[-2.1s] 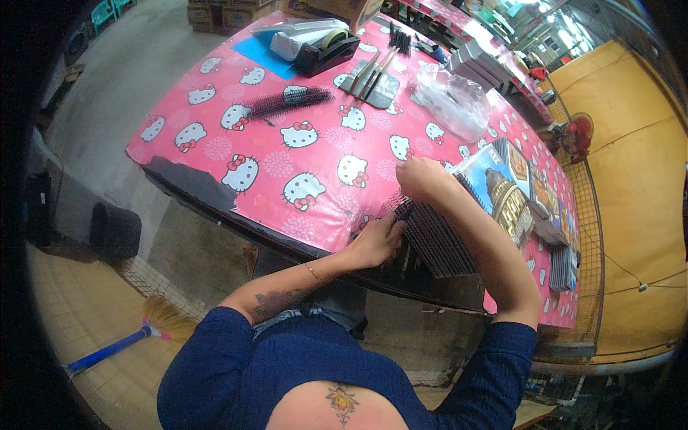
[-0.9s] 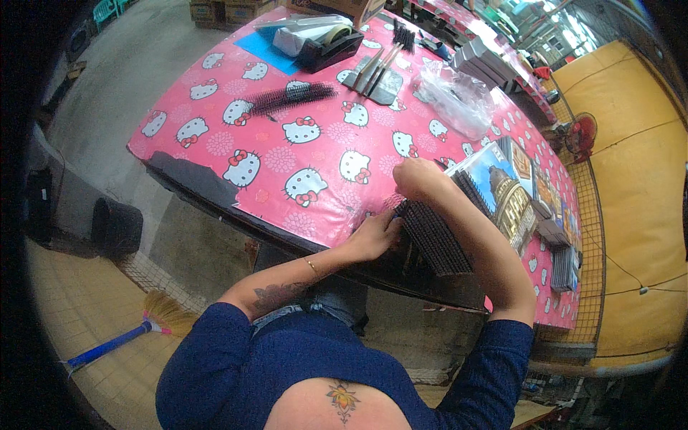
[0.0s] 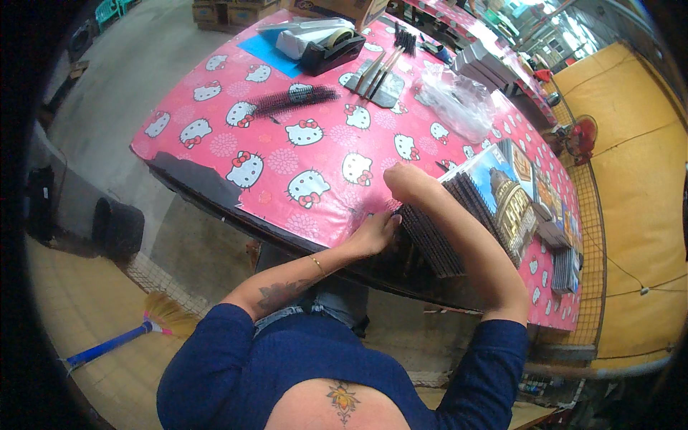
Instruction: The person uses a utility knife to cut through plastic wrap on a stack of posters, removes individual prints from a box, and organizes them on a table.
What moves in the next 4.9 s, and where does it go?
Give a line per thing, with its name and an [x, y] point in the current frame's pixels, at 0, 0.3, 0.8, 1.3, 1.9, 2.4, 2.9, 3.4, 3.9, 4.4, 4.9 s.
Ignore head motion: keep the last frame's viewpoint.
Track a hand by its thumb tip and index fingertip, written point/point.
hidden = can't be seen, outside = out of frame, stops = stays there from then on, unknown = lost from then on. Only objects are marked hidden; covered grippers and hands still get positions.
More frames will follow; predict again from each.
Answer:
blue-handled cutting pliers: [394, 215] [391, 221] [390, 223] [388, 219] [385, 220] [347, 197] [308, 166] [304, 171] [365, 163] [432, 204] [425, 205]
left hand: [400, 217]/[396, 223] [395, 222]/[392, 227] [392, 225]/[390, 233] [390, 223]/[394, 237] [389, 218]/[398, 229] [348, 184]/[348, 194] [304, 161]/[308, 168] [307, 171]/[308, 171] [358, 161]/[362, 159] [427, 198]/[436, 196] [419, 201]/[430, 199]
right hand: [396, 186]/[396, 186] [397, 186]/[396, 186] [395, 189]/[392, 188] [382, 197]/[385, 191] [380, 200]/[380, 198] [390, 162]/[375, 147] [493, 85]/[490, 83] [489, 72]/[492, 74] [494, 134]/[480, 101] [460, 200]/[452, 167] [459, 200]/[453, 172]

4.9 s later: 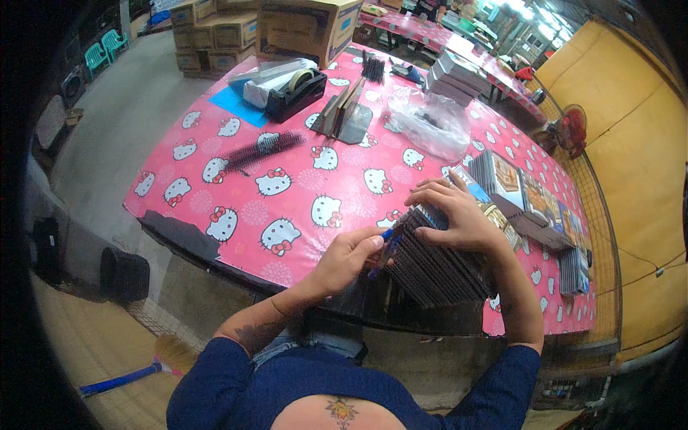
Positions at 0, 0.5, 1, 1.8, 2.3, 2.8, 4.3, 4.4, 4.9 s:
blue-handled cutting pliers: [387, 242] [387, 235] [381, 245] [375, 238] [375, 246] [374, 258] [368, 262] [367, 258] [364, 257]
left hand: [378, 239]/[393, 235] [379, 239]/[389, 228] [374, 245]/[384, 234] [378, 244]/[371, 242] [373, 249]/[380, 235] [369, 252]/[382, 254] [367, 260]/[374, 257] [369, 259]/[367, 242] [365, 258]/[366, 247]

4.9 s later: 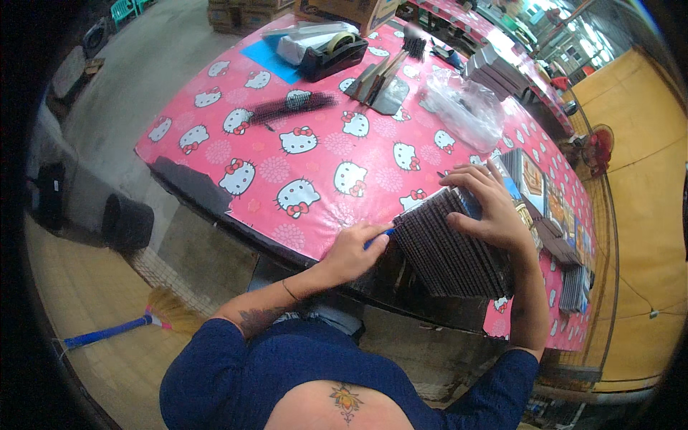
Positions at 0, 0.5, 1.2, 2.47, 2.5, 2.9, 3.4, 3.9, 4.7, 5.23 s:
blue-handled cutting pliers: [384, 233] [383, 235] [381, 234] [373, 244] [372, 244] [372, 246] [371, 244] [370, 248] stops
left hand: [384, 234]/[387, 223] [385, 234]/[387, 227] [384, 235]/[384, 228] [371, 231]/[373, 242] [372, 232]/[373, 241] [369, 233]/[368, 244] stops

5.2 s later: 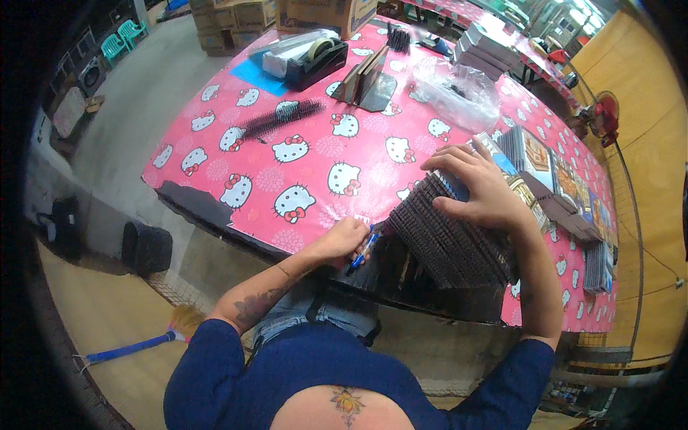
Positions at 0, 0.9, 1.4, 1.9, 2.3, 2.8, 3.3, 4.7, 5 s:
blue-handled cutting pliers: [368, 245] [389, 239] [402, 150] [363, 151] [420, 174] [423, 184] [421, 175] [418, 187] [416, 177]
stack of spiral notebooks with Italy cover: [460, 226] [462, 215] [468, 213] [465, 191] stops
left hand: [367, 229]/[367, 241] [401, 243]/[401, 232] [409, 153]/[410, 154] [361, 158]/[371, 147] [427, 176]/[435, 181] [427, 186]/[429, 186] [425, 180]/[429, 180] [420, 188]/[419, 191] [419, 182]/[417, 187]
right hand: [442, 204]/[431, 168] [493, 236]/[482, 233] [435, 283]/[429, 268] [408, 224]/[402, 208] [420, 141]/[421, 127] [423, 128]/[425, 121] [423, 145]/[423, 137] [418, 139]/[430, 130] [419, 146]/[430, 142]

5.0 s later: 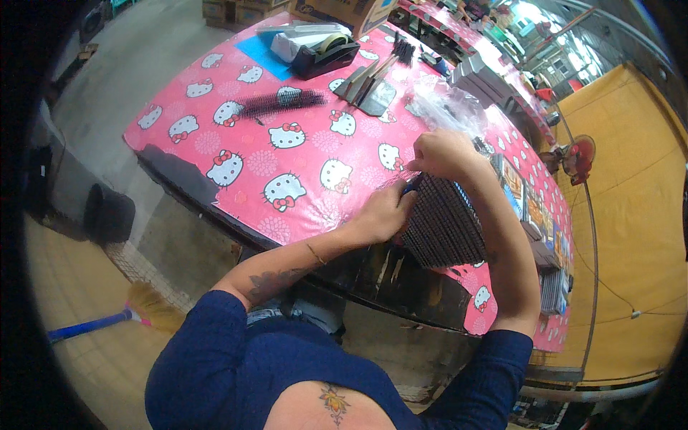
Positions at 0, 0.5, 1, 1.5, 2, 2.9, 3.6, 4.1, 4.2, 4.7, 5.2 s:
blue-handled cutting pliers: [411, 187] [407, 189] [405, 190] [401, 195] [394, 201] [389, 206] [386, 206] [383, 213] [377, 218] [372, 223] [375, 217]
left hand: [414, 192]/[408, 196] [409, 197]/[408, 196] [407, 197]/[404, 205] [406, 200]/[406, 204] [401, 204]/[399, 208] [394, 212]/[397, 212] [391, 211]/[393, 209] [388, 220]/[388, 218] [384, 221]/[381, 219] [381, 226]/[377, 230] [382, 222]/[377, 223]
right hand: [419, 159]/[428, 157] [410, 170]/[423, 159] [406, 168]/[417, 159] [402, 168]/[413, 162] [401, 164]/[405, 163] [392, 168]/[393, 168] [394, 174]/[395, 174] [385, 167]/[386, 167] [379, 163]/[380, 164] [363, 160]/[372, 149] [366, 165]/[375, 156]

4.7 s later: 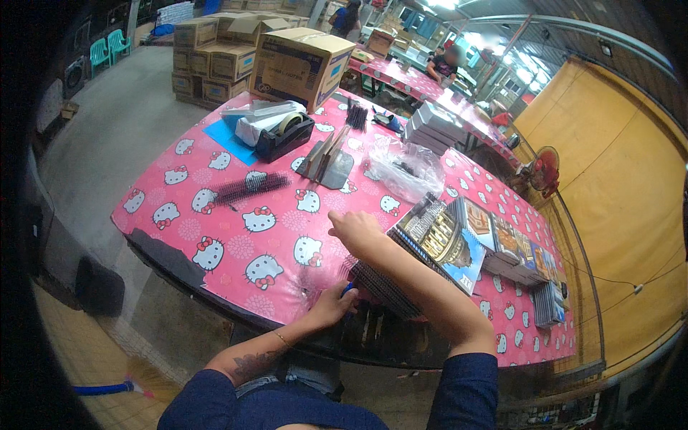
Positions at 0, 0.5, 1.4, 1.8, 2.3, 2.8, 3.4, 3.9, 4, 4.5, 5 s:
blue-handled cutting pliers: [348, 288] [350, 282] [354, 273] stops
left hand: [356, 290]/[354, 294] [356, 286]/[352, 288] [360, 275]/[359, 275] [359, 274]/[359, 274] [357, 277]/[356, 277] [357, 273]/[356, 272] [357, 274]/[358, 274] [355, 276]/[354, 279] [356, 274]/[356, 278] [351, 274]/[352, 281] [353, 276]/[359, 287]
right hand: [329, 234]/[336, 222] [332, 238]/[339, 228] [359, 255]/[356, 240] [359, 254]/[356, 240] [356, 242]/[354, 241] [360, 248]/[358, 245] [357, 247]/[357, 246] [353, 246]/[353, 245] [353, 247]/[353, 246] [348, 250]/[348, 248] [350, 257]/[350, 252]

